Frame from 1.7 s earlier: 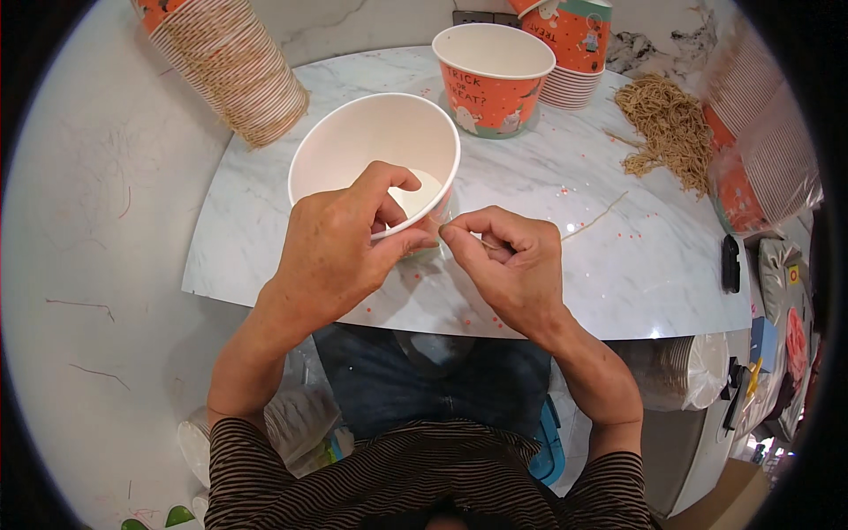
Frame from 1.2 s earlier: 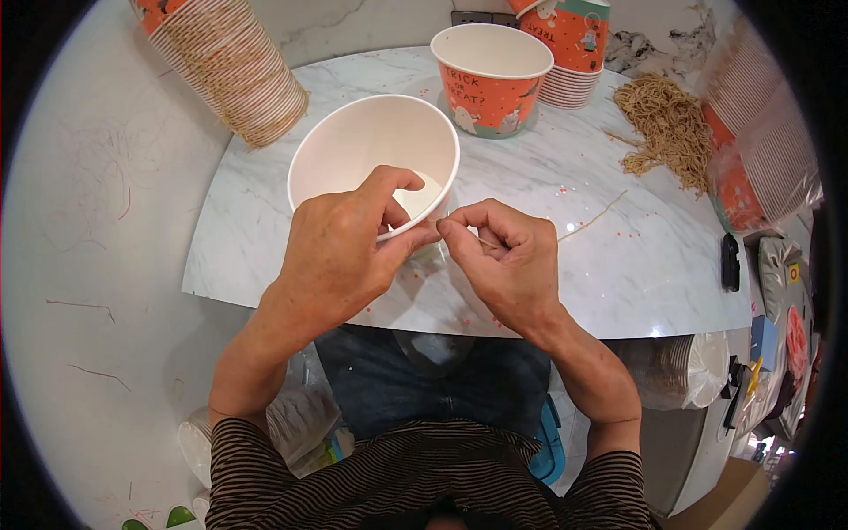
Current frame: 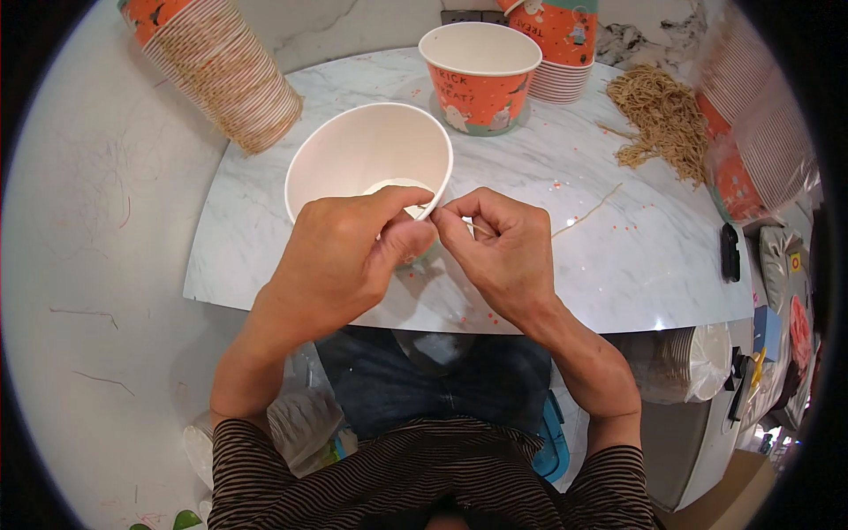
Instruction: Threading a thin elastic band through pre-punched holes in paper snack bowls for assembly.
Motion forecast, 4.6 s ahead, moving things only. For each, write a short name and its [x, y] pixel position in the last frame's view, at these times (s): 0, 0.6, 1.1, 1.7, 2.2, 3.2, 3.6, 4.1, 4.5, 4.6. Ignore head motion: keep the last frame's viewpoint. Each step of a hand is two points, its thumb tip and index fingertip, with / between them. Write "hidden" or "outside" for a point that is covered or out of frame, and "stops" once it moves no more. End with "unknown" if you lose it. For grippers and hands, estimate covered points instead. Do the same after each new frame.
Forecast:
orange paper snack bowl: [372, 172] [369, 183] [367, 204] [356, 191] [324, 184] [340, 170] stops
thin tan string: [559, 231] [560, 232] [550, 225] [544, 227] [538, 226] [471, 218] [440, 192] stops
left hand: [421, 230]/[422, 201] [406, 203]/[407, 203] [417, 171]/[424, 166] [427, 186]/[426, 178] [446, 171]/[447, 182] [430, 179]/[427, 180] [424, 201]/[443, 171] [413, 187]/[421, 178] [403, 171]/[406, 169] [402, 171]/[403, 170]
right hand: [444, 218]/[449, 222] [445, 221]/[446, 217] [420, 208]/[418, 189] [419, 193]/[413, 192] [448, 199]/[451, 153] [469, 189]/[471, 183] [444, 201]/[448, 207] [452, 178]/[440, 178] [431, 193]/[432, 191] [431, 194]/[431, 191]

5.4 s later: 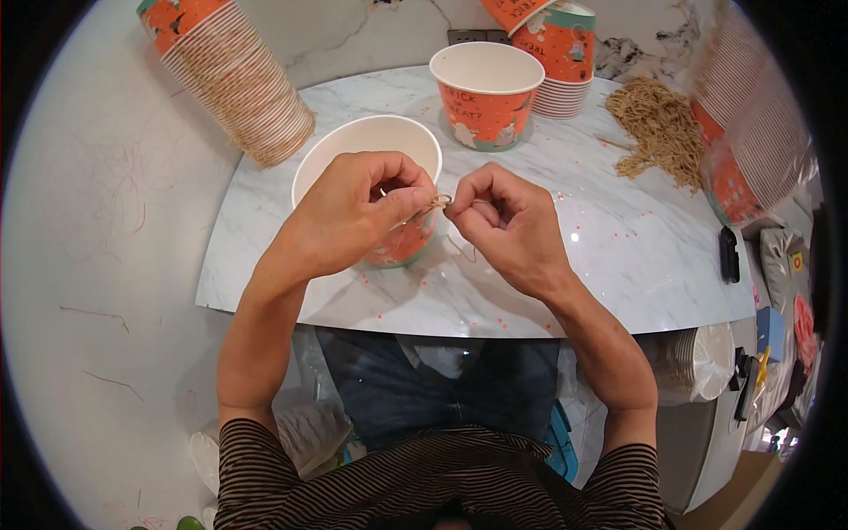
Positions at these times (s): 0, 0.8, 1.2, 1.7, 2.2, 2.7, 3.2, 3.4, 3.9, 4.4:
orange paper snack bowl: [372, 185] [372, 185] [372, 185] [385, 186] [388, 183] [389, 170] [389, 167] [377, 170] [396, 195] [329, 230]
thin tan string: [448, 207] [470, 254] [484, 247] [491, 238] [470, 207] [503, 261] [526, 229] [547, 232] [482, 255] [541, 276]
left hand: [425, 198]/[421, 206] [431, 194]/[428, 198] [415, 187]/[419, 173] [398, 188]/[402, 176] [377, 169]/[376, 156] [460, 227]/[467, 200] [433, 223]/[439, 212] [411, 222]/[426, 208] [405, 212]/[406, 178] [325, 270]/[333, 259]
right hand: [456, 210]/[451, 201] [456, 209]/[455, 205] [468, 205]/[468, 209] [481, 196]/[480, 201] [484, 203]/[483, 211] [503, 213]/[499, 219] [552, 234]/[551, 237] [577, 241]/[575, 246] [501, 273]/[510, 276] [687, 319]/[669, 310]

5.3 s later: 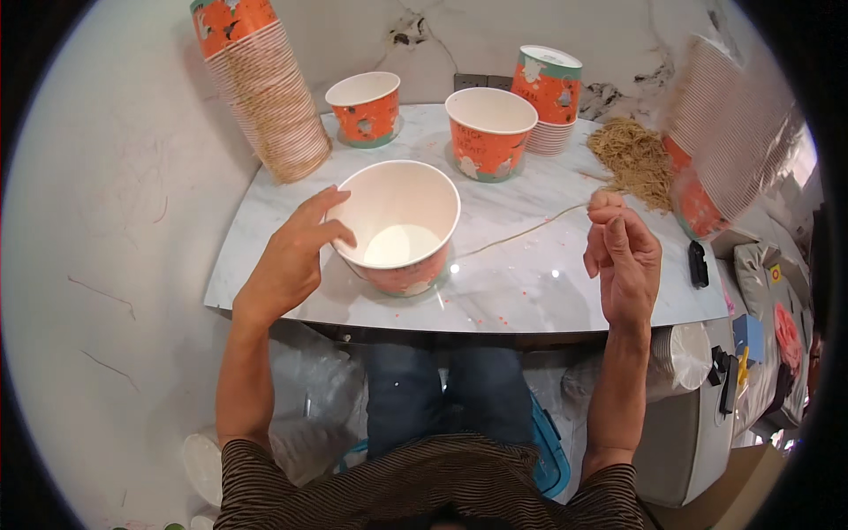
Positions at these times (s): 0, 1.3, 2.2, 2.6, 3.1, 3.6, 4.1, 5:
orange paper snack bowl: [398, 228] [379, 191] [373, 195] [376, 189] [381, 192] [386, 191] [389, 191] [392, 195]
thin tan string: [523, 233] [417, 284] [397, 166] [411, 162] [420, 167] [424, 167] [427, 171] [426, 180]
left hand: [322, 235]/[344, 235] [391, 240]/[395, 219] [395, 231]/[400, 205] [397, 233]/[397, 203] [403, 232]/[400, 202] [407, 230]/[405, 199] [411, 233]/[409, 202] [417, 224]/[429, 211]
right hand: [616, 214]/[589, 213] [446, 286]/[452, 283] [491, 115]/[484, 117] [454, 214]/[451, 214] [447, 229]/[454, 222] [446, 229]/[456, 222] [446, 232]/[450, 223] [442, 238]/[445, 227]

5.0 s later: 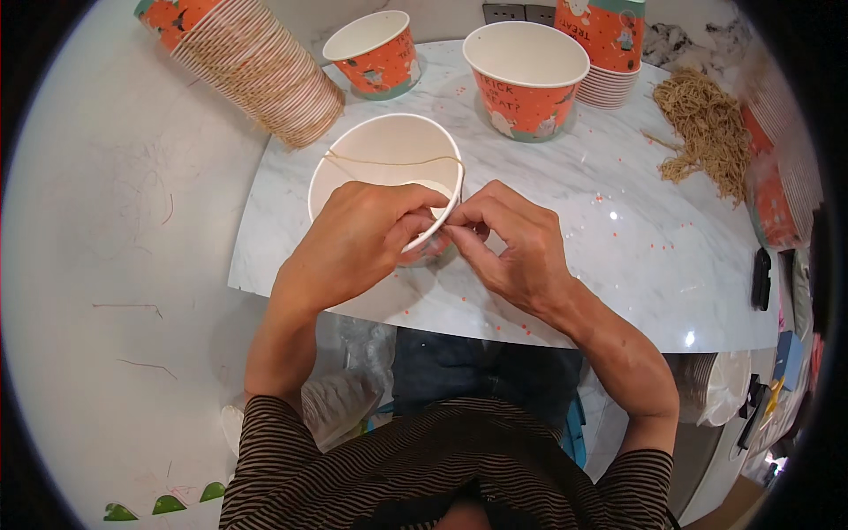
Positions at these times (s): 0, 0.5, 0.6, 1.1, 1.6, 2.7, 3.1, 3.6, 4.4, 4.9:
orange paper snack bowl: [388, 183] [394, 185] [379, 182] [406, 172] [414, 185] [414, 177] [411, 162] [426, 160] [423, 167] [423, 167]
thin tan string: [432, 159] [437, 169] [432, 175] [450, 177] [456, 161] [463, 164] [430, 149] [446, 156] [449, 163] [448, 166]
left hand: [420, 219]/[438, 199] [399, 187]/[410, 192] [429, 209]/[440, 210] [448, 209]/[445, 209] [464, 202]/[457, 217] [459, 217]/[466, 158] [461, 216]/[468, 185] [445, 216]/[456, 203] [449, 227]/[452, 222] [444, 198]/[433, 187]
right hand: [454, 234]/[458, 222] [453, 242]/[453, 227] [454, 241]/[452, 226] [497, 227]/[497, 219] [506, 208]/[491, 197] [490, 217]/[489, 207] [482, 219]/[487, 214] [480, 210]/[472, 192] [471, 225]/[470, 214] [475, 229]/[473, 219]

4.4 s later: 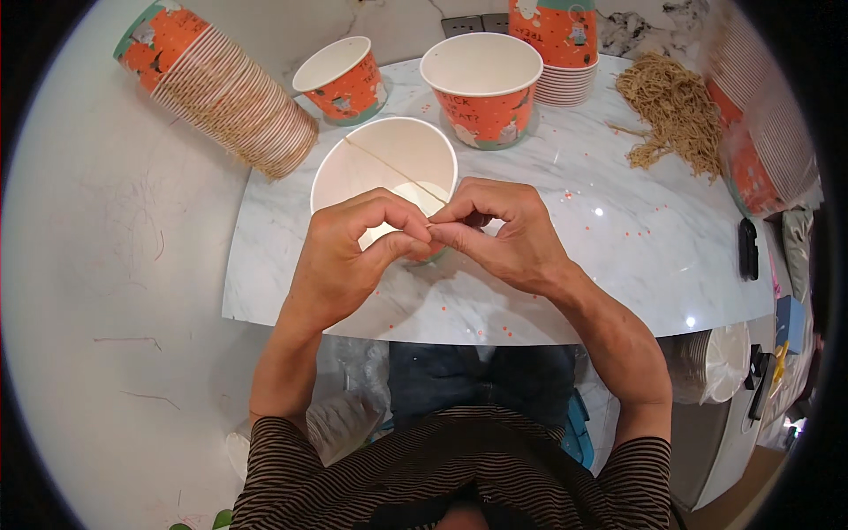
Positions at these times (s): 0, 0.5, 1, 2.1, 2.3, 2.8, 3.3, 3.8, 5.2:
orange paper snack bowl: [387, 183] [387, 183] [387, 183] [387, 183] [387, 183] [387, 183] [387, 183] [387, 183] [407, 178]
thin tan string: [411, 180] [410, 182] [408, 183] [428, 193] [428, 189] [432, 184] [431, 184] [435, 184] [453, 166]
left hand: [416, 240]/[418, 235] [410, 214]/[399, 204] [414, 232]/[416, 220] [416, 226]/[411, 191] [416, 212]/[407, 177] [419, 211]/[409, 174] [420, 212]/[411, 175] [419, 212]/[412, 177] [442, 238]/[447, 206]
right hand: [438, 236]/[436, 226] [443, 239]/[440, 230] [445, 238]/[441, 230] [444, 230]/[444, 224] [447, 231]/[447, 220] [446, 229]/[450, 215] [447, 231]/[448, 208] [451, 226]/[450, 214] [478, 202]/[480, 206]

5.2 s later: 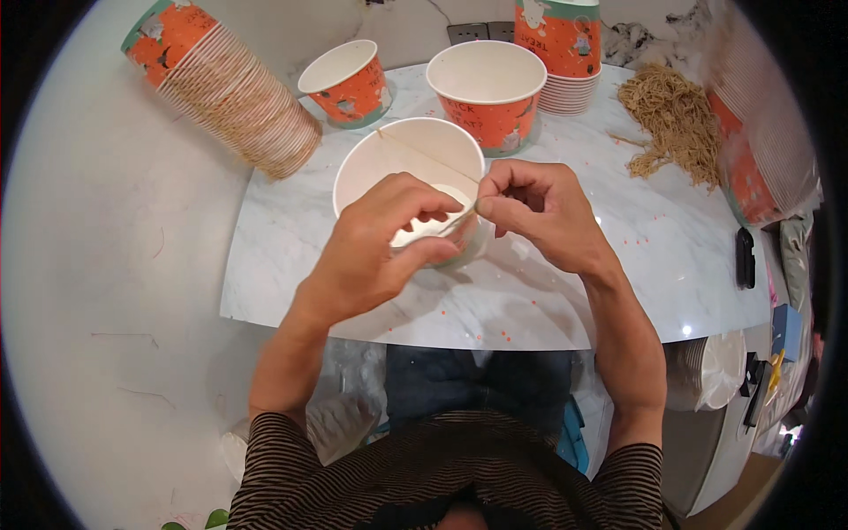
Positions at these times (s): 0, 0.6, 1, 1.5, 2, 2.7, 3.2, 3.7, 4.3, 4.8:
orange paper snack bowl: [412, 183] [457, 202] [459, 204] [486, 216] [474, 202] [466, 201] [473, 227] [394, 123] outside [184, 20]
thin tan string: [457, 172] [504, 194] [500, 235] [541, 191] [506, 255] [528, 228] [480, 188] [354, 185] outside [192, 7]
left hand: [444, 243]/[450, 212] [442, 243]/[439, 237] [445, 254]/[438, 245] [452, 257]/[455, 249] [437, 220]/[451, 198] [434, 242]/[468, 241] [405, 193]/[400, 166] [308, 171]/[319, 163] [354, 202]/[348, 195] [368, 221]/[359, 215]
right hand: [480, 208]/[483, 212] [522, 178]/[527, 174] [506, 243]/[507, 233] [566, 175]/[553, 187] [541, 269]/[516, 263] [555, 244]/[553, 221] [538, 271]/[548, 232] [482, 90]/[492, 75] unknown

